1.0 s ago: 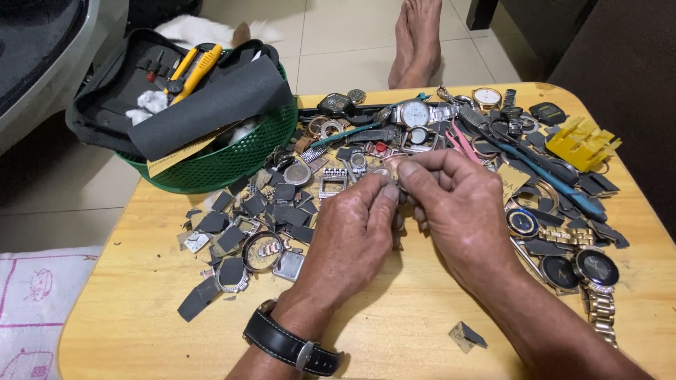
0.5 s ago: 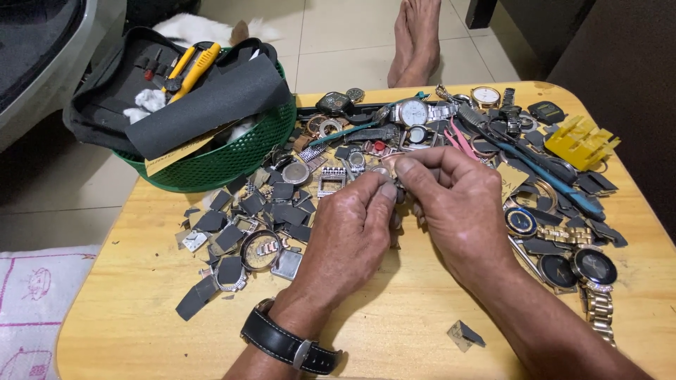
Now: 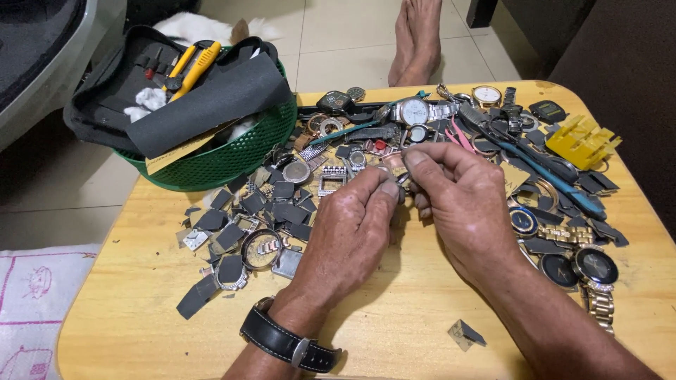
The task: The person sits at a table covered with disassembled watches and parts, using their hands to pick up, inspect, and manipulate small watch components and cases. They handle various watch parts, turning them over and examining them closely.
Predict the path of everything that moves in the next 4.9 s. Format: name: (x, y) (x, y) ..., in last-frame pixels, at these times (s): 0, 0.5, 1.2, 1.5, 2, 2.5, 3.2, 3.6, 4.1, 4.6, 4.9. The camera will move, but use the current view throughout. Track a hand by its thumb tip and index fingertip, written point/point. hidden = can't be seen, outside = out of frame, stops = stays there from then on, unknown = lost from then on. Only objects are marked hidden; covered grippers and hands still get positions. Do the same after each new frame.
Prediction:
small dark sandpaper piece: (406, 159) (392, 167) (407, 158) (406, 157) (407, 158) (406, 160) (407, 159) (411, 164) (402, 159) (404, 160) (402, 166)
left hand: (389, 189)/(403, 200) (391, 188)/(411, 174) (393, 187)/(414, 194) (386, 180)/(403, 191) (387, 183)/(400, 201) (395, 192)/(413, 193) (386, 183)/(403, 202) (386, 186)/(406, 165) (391, 186)/(401, 205) (393, 183)/(407, 201) (392, 188)/(407, 183)
right hand: (410, 166)/(404, 158) (403, 179)/(394, 166) (422, 157)/(407, 155) (424, 162)/(409, 154) (422, 162)/(410, 156) (416, 165)/(407, 159) (421, 161)/(407, 158) (425, 164)/(412, 155) (415, 163)/(399, 159) (414, 160)/(412, 174) (414, 167)/(405, 165)

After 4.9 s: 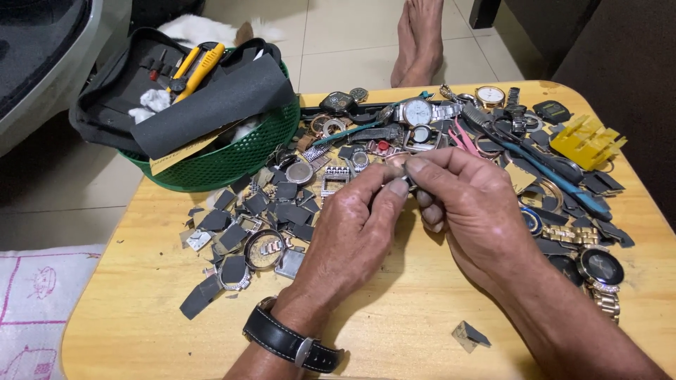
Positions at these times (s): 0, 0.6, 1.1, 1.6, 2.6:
left hand: (396, 189)/(412, 184) (398, 194)/(410, 194) (396, 191)/(408, 195) (395, 193)/(408, 197) (394, 196)/(407, 201)

